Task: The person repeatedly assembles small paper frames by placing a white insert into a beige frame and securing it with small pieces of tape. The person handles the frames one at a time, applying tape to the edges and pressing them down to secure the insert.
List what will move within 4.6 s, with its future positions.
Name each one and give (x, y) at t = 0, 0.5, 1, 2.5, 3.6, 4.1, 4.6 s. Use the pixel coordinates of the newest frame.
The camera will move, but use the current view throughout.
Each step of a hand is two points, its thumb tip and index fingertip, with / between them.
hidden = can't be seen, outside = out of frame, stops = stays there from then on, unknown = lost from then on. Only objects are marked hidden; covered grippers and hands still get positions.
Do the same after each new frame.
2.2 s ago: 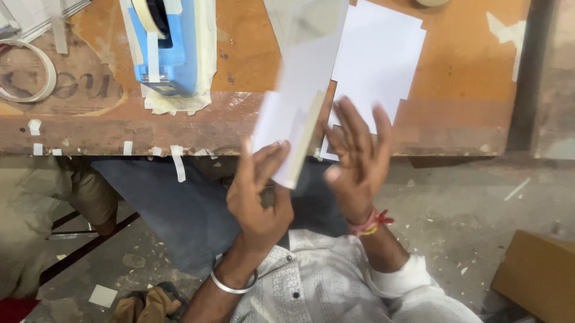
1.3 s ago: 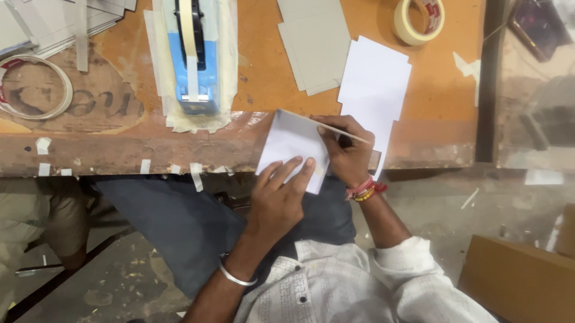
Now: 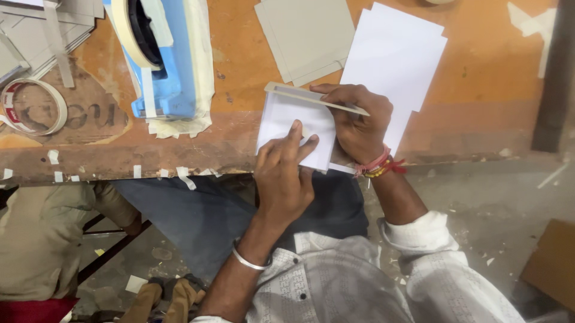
beige window frame card with white inside: (304, 118) (302, 108) (287, 113) (285, 118) (276, 137) stops
small piece of masking tape: hidden hidden hidden (214, 144) (229, 186) (271, 183) (271, 176)
left hand: (304, 161)/(295, 124) (291, 162)/(259, 152) (258, 148)/(206, 120) (250, 154)/(206, 136) (248, 179)/(218, 171) (274, 185)/(274, 187) (271, 178)/(273, 185)
right hand: (331, 94)/(328, 100) (321, 109)/(316, 115) (303, 166)/(291, 144) (292, 157)/(289, 151) (291, 171)/(288, 168) (289, 172)/(286, 167) (287, 177)/(289, 169)

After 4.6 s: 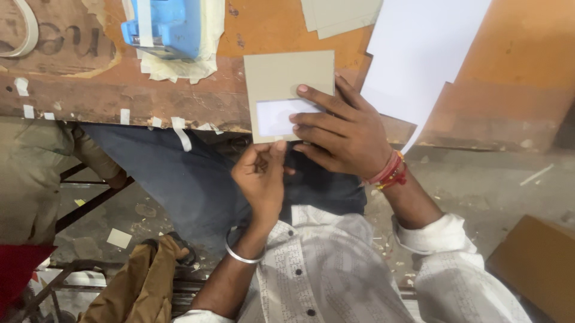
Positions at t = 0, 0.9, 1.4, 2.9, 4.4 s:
beige window frame card with white inside: (291, 96) (294, 102) (283, 69) (291, 79) (293, 79)
small piece of masking tape: (278, 139) (276, 150) (240, 69) (248, 63) (252, 63)
left hand: (278, 141)/(279, 149) (271, 158)/(280, 159) (257, 94)/(222, 68) (252, 127)/(261, 115) (253, 122)/(251, 127)
right hand: (299, 142)/(302, 133) (298, 145)/(299, 144) (297, 169)/(304, 155) (312, 132)/(311, 88) (310, 134)/(315, 93)

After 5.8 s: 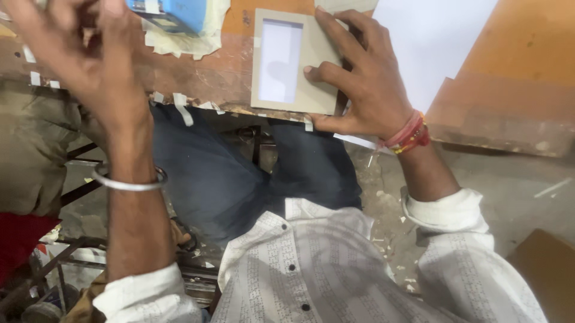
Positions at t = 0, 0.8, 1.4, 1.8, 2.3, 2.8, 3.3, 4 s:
beige window frame card with white inside: (296, 62) (294, 82) (296, 84) (292, 84) (291, 96) (309, 73) (305, 77) (302, 72)
small piece of masking tape: (257, 42) (253, 67) (256, 69) (253, 66) (257, 70) (348, 76) hidden hidden
small piece of masking tape: hidden (280, 136) (304, 128) (296, 134) (285, 143) (279, 45) (292, 37) (304, 32)
small piece of masking tape: hidden (234, 119) (251, 109) (255, 113) (222, 130) (212, 24) (277, 130) (254, 114)
left hand: (120, 19)/outside (278, 134)/(239, 116) (306, 131)/(262, 111) (292, 124)/(254, 109) (285, 146)/(225, 126) (261, 49)/(209, 11) (281, 124)/(268, 116) (263, 113)/(244, 104)
right hand: (311, 118)/(317, 76) (318, 135)/(312, 94) (317, 133)/(315, 94) (323, 132)/(314, 94) (298, 155)/(303, 117) (276, 205)/(283, 179) (295, 141)/(299, 72) (309, 129)/(293, 76)

